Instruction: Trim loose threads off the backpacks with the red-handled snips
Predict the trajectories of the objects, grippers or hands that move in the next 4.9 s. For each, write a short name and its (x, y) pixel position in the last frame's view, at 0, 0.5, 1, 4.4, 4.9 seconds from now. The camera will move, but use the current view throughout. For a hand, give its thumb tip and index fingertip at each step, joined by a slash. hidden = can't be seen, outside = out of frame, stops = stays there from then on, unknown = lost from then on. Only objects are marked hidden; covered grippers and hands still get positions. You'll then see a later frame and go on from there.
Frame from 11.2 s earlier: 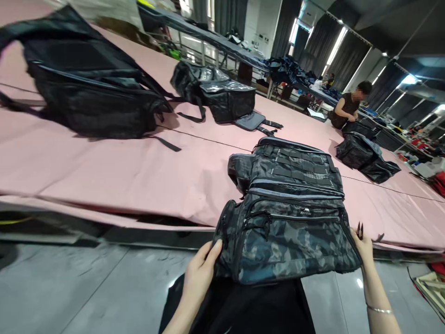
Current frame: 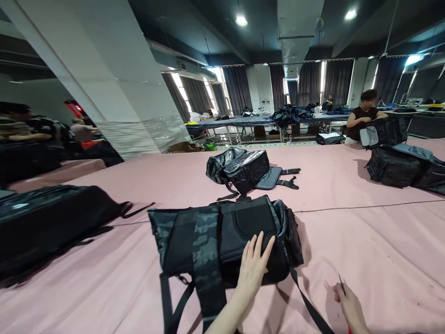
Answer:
camouflage backpack with black padded back: (224, 245) (153, 250) (83, 256) stops
backpack with open silver-lined cooler compartment: (240, 171) (240, 171) (240, 171) (328, 214) (322, 230)
red-handled thread snips: (343, 288) (326, 261) (311, 240) hidden hidden
right hand: (339, 284)/(337, 297) (326, 262)/(324, 262) (312, 238)/(309, 238) unknown

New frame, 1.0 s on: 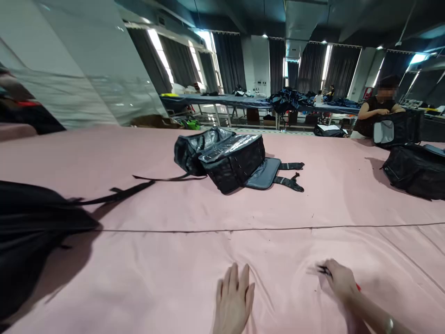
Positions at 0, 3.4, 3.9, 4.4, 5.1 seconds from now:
backpack with open silver-lined cooler compartment: (222, 160) (392, 263) hidden hidden hidden
red-handled thread snips: (327, 272) hidden hidden outside hidden
left hand: (239, 283)/(237, 263) (332, 229)/(347, 224) unknown

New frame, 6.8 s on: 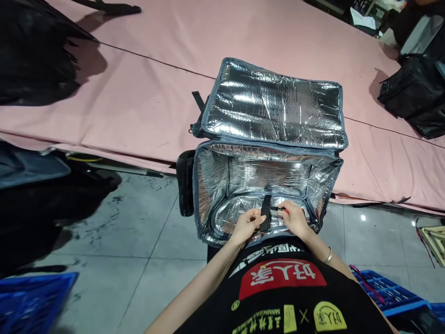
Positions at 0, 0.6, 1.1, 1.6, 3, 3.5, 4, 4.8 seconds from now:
backpack with open silver-lined cooler compartment: (268, 156) (269, 154) (269, 151) (270, 151) (259, 168) (258, 166) (259, 163) (264, 161)
red-handled thread snips: (280, 210) (275, 209) (278, 223) (276, 211) (308, 162) (301, 171) (306, 163) (307, 157)
left hand: (267, 216)/(265, 215) (264, 216)/(268, 214) (261, 205)/(261, 210) (263, 213)/(266, 209) (282, 151)/(284, 159) (280, 152)/(283, 160) (284, 147)/(284, 155) (287, 139)/(286, 142)
right hand: (281, 210)/(277, 210) (270, 211)/(269, 210) (269, 228)/(268, 228) (270, 213)/(268, 214) (304, 162)/(308, 153) (297, 171)/(298, 163) (302, 164)/(304, 164) (304, 159)/(303, 158)

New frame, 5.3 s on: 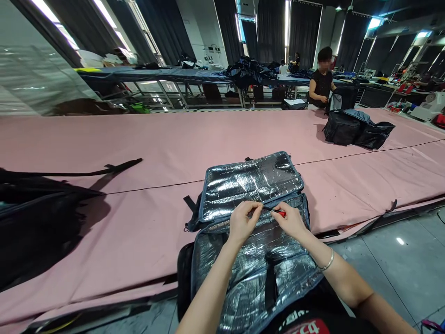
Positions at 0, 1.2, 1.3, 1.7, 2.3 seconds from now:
red-handled thread snips: (277, 212) (279, 195) (279, 195) (276, 197) (277, 193)
right hand: (273, 213)/(274, 213) (276, 196)/(271, 195) (276, 195)/(271, 196) (275, 200)/(271, 198) (273, 195)/(270, 197)

